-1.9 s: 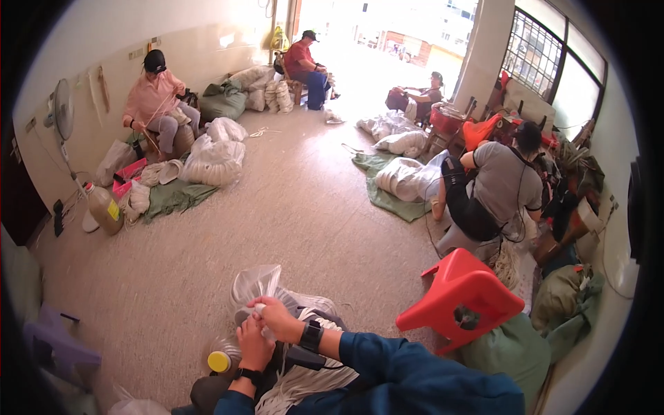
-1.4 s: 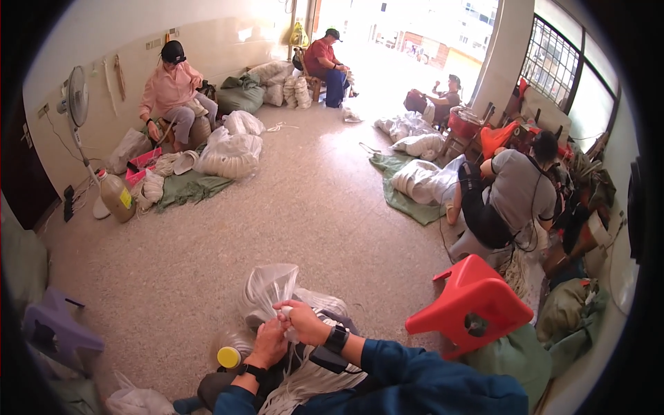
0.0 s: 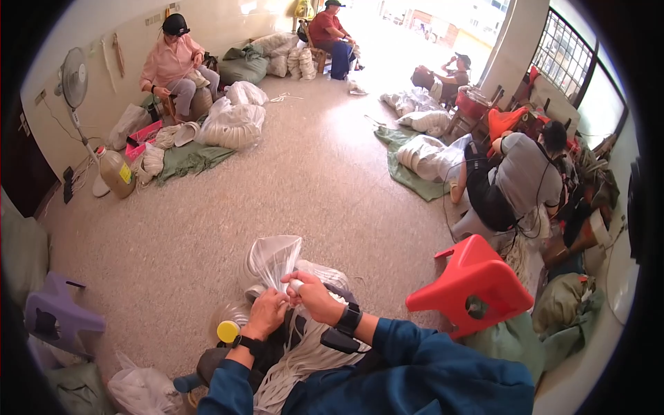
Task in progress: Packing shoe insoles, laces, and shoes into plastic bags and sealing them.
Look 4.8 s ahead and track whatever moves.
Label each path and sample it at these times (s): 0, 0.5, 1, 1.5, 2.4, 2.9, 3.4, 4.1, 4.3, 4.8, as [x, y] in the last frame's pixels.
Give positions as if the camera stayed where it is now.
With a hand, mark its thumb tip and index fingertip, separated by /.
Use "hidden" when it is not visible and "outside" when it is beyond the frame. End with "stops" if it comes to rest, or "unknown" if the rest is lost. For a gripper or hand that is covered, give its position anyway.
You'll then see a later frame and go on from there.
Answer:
translucent plastic bag: [274, 259] [273, 257] [275, 258] [276, 259] [270, 253] [271, 258] [273, 268] [265, 260] [273, 257] [265, 270]
left hand: [288, 304]/[288, 302] [291, 304]/[285, 297] [291, 305]/[293, 298] [285, 303]/[277, 299] [280, 293]/[280, 284] [297, 303]/[295, 292] [310, 318]/[304, 300] [278, 283]/[286, 291] [286, 278]/[292, 289] [305, 307]/[302, 319]
right hand: [293, 287]/[283, 280] [289, 274]/[279, 267] [297, 285]/[287, 273] [293, 282]/[284, 272] [277, 260]/[270, 253] [290, 288]/[281, 283] [303, 296]/[295, 286] [280, 296]/[287, 295] [286, 299]/[289, 300] [279, 286]/[287, 287]

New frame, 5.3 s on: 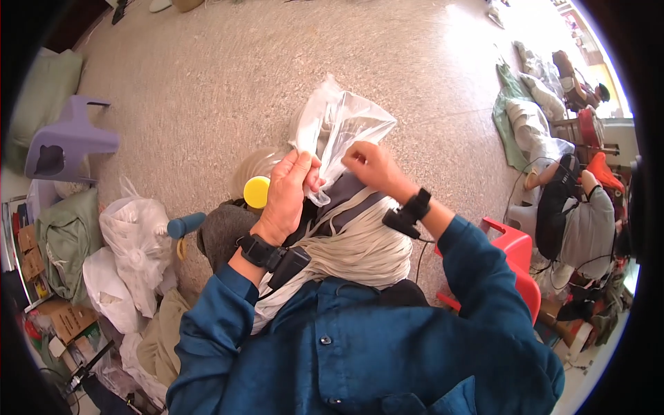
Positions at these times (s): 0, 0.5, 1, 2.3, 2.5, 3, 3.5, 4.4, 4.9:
translucent plastic bag: [342, 127] [350, 124] [346, 120] [343, 131] [337, 141] [342, 134] [363, 122] [362, 110] [358, 119]
left hand: [304, 151]/[315, 164] [295, 133]/[303, 142] [298, 140]/[308, 153] [289, 164]/[298, 175] [272, 187]/[284, 200] [314, 172]/[325, 189] [362, 157]/[360, 142] [363, 152]/[359, 145] [352, 151]/[355, 142]
right hand: [345, 160]/[349, 160] [325, 182]/[312, 167] [324, 183]/[310, 179] [316, 192]/[312, 185] [351, 164]/[348, 161] [321, 201]/[313, 184] [410, 118]/[402, 141] [369, 146]/[377, 115] [391, 179]/[378, 164]

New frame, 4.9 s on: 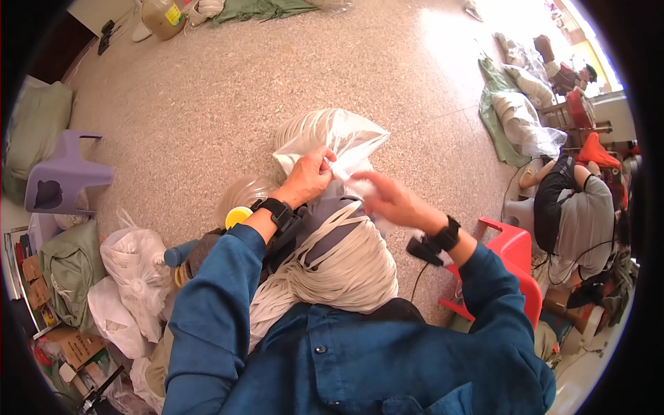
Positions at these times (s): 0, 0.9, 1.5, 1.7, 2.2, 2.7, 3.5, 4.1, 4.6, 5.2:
translucent plastic bag: [332, 140] [334, 134] [320, 124] [331, 104] [259, 83] [153, 138] [200, 264] [215, 259] [226, 239] [231, 241]
gray cloth: [334, 226] [334, 226] [334, 226] [334, 226] [334, 226] [334, 226] [334, 226] [334, 226] [334, 226] [343, 212]
left hand: [331, 172]/[333, 163] [312, 137]/[316, 145] [246, 92]/[253, 116] [236, 59]/[243, 79] [86, 55]/[94, 69] [51, 226]/[64, 235] [137, 353]/[142, 349] [194, 349]/[188, 339] [188, 282]/[181, 271] [187, 280]/[183, 269]
right hand: [368, 198]/[355, 184] [422, 139]/[406, 123] [389, 165]/[380, 179] [439, 127]/[428, 143] outside/[382, 33] [242, 49]/[246, 81] [320, 269]/[315, 272] [347, 300]/[343, 299] [399, 177]/[390, 172] [355, 193]/[356, 192]

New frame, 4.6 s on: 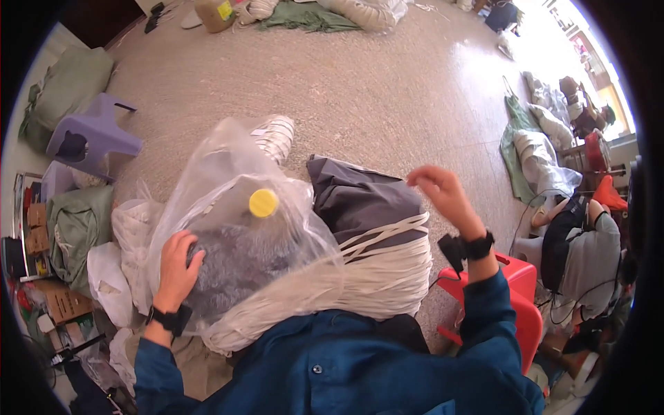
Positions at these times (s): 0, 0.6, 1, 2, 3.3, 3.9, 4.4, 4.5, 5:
translucent plastic bag: [244, 223] [247, 226] [239, 216] [239, 216] [239, 216] [239, 216] [239, 216] [239, 216] [230, 213]
bundle of white laces: [348, 285] [348, 285] [355, 283] [356, 309] [310, 299] stops
gray cloth: [363, 202] [359, 222] [363, 217] [363, 217] [363, 217] [365, 236] [371, 226] stops
left hand: [199, 253]/[194, 241] [198, 250]/[197, 240] [336, 267]/[337, 241] [355, 296]/[355, 292] [327, 268]/[326, 237] [323, 256]/[325, 216] [253, 238]/[252, 216] [216, 238]/[212, 221] [190, 235]/[184, 230]
right hand: [418, 183]/[410, 178] [373, 205]/[373, 205] [409, 221]/[402, 207] [415, 303]/[405, 297] [389, 190]/[386, 186] [368, 220]/[362, 216] [409, 200]/[407, 195] [403, 170]/[402, 165] [248, 220]/[246, 217]

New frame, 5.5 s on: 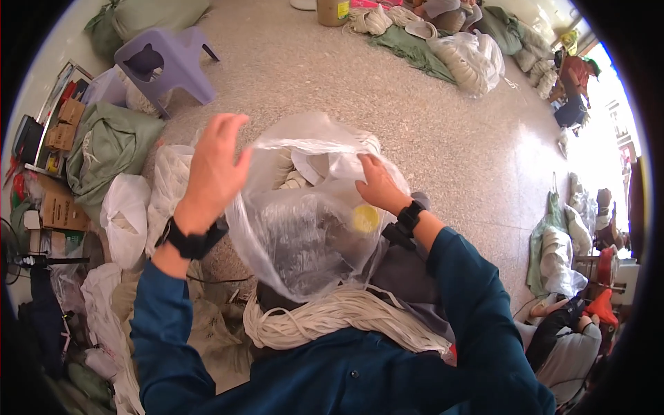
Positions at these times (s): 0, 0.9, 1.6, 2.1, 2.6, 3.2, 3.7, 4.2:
translucent plastic bag: [311, 202] [327, 176] [335, 178] [333, 180] [332, 175] [348, 189] [376, 372] [376, 372]
stack of white shoe uppers: [306, 168] [314, 170] [333, 167] [335, 167] [331, 168] [284, 158] [339, 261] [518, 388]
left hand: [245, 134]/[245, 122] [310, 158]/[309, 149] [322, 166]/[331, 153] [323, 158]/[331, 149] [327, 162]/[330, 156] [243, 157]/[260, 143] [229, 280]/[282, 261] unknown
right hand: [359, 181]/[355, 156] [379, 180]/[380, 158] [393, 173]/[397, 151] [395, 180]/[400, 159] [399, 179]/[398, 175] [410, 172]/[407, 166] [444, 193]/[407, 184] [583, 314]/[592, 268]

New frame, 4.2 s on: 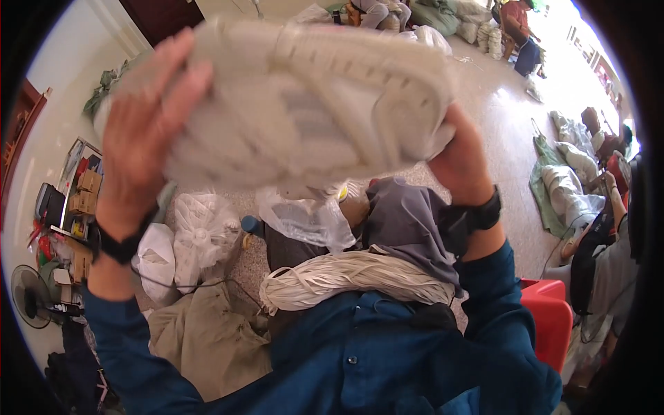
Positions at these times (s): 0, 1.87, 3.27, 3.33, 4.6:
stack of white shoe uppers: [306, 109] [280, 268] [364, 216] [358, 213] [366, 205]
left hand: [181, 107]/[203, 65] [171, 328]/[185, 317] [323, 185]/[333, 181] [320, 185]/[330, 182] [329, 181]/[338, 177]
right hand: [440, 99]/[400, 71] [389, 189]/[364, 200] [414, 266]/[415, 251] [414, 272]/[417, 252] [413, 282]/[413, 258]

